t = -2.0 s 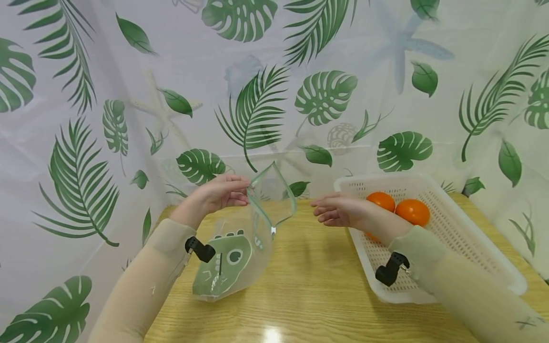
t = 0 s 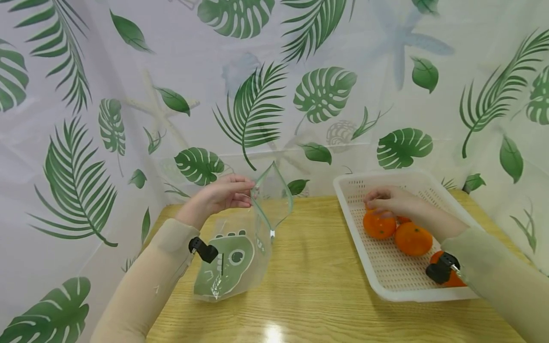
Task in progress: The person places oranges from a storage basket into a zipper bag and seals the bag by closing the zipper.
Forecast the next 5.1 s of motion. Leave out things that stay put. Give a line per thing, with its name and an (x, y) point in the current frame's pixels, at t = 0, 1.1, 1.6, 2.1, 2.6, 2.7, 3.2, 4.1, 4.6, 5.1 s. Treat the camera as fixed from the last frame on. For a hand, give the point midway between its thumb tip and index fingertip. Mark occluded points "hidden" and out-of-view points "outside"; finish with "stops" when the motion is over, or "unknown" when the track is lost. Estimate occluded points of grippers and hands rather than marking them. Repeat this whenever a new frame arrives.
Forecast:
orange: (379, 224) (379, 224) (378, 224) (378, 224) (377, 225) (377, 225) (376, 227) (376, 221) (379, 214) (375, 209)
left hand: (265, 186) (265, 187) (265, 188) (266, 191) (268, 192) (268, 192) (269, 192) (271, 192) stops
right hand: (367, 201) (372, 216) (371, 221) (373, 221) (373, 220) (373, 220) (373, 222) (373, 218) (377, 212) (371, 208)

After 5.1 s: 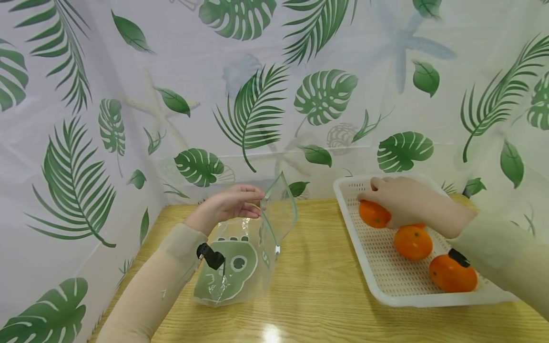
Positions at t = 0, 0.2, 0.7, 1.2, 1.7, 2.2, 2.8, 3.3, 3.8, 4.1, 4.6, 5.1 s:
clear zipper bag with green dinosaur print: (246, 249) (246, 249) (246, 249) (247, 249) (247, 250) (248, 251) (249, 252) (250, 252) (251, 251) (250, 250) (256, 255) (258, 254)
orange: (375, 212) (370, 211) (354, 208) (337, 204) (320, 201) (301, 202) (291, 205) (286, 208) (287, 212) (285, 215) (262, 249) (262, 249)
right hand: (371, 211) (366, 210) (353, 207) (337, 203) (323, 202) (304, 202) (296, 206) (294, 206) (295, 211) (293, 211) (299, 210) (309, 211)

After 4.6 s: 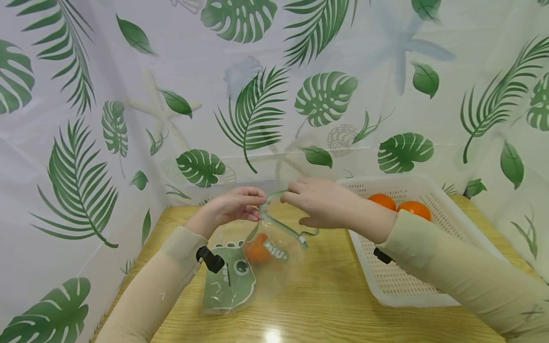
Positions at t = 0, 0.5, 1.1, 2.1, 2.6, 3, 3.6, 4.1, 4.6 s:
right hand: (300, 210) (309, 212) (323, 212) (352, 207) (363, 204) (367, 204) (375, 206) stops

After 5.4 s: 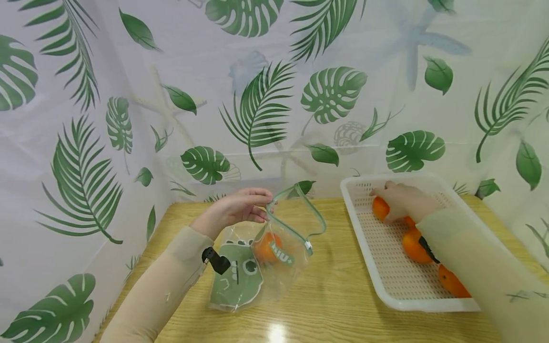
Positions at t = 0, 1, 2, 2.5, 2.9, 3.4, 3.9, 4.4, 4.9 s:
orange: (386, 208) (386, 209) (388, 209) (389, 210) (389, 209) (384, 212) (380, 221) (383, 224) (384, 224)
right hand: (378, 204) (381, 207) (382, 207) (383, 207) (382, 206) (378, 213) (376, 219) (379, 223) (379, 223)

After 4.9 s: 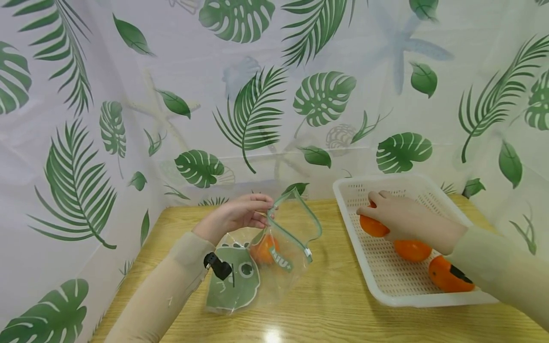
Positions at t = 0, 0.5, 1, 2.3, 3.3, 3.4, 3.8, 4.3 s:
orange: (375, 223) (375, 222) (368, 222) (336, 224) (312, 221) (311, 221) (309, 222) (304, 225)
right hand: (371, 223) (370, 222) (365, 224) (338, 226) (314, 224) (313, 224) (312, 223) (307, 225)

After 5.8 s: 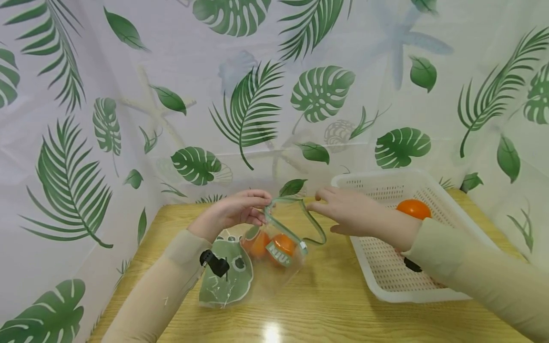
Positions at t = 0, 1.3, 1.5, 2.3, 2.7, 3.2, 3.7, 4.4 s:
right hand: (326, 217) (356, 209) (360, 209) (377, 214) (383, 215) (390, 222) (397, 228) (403, 232)

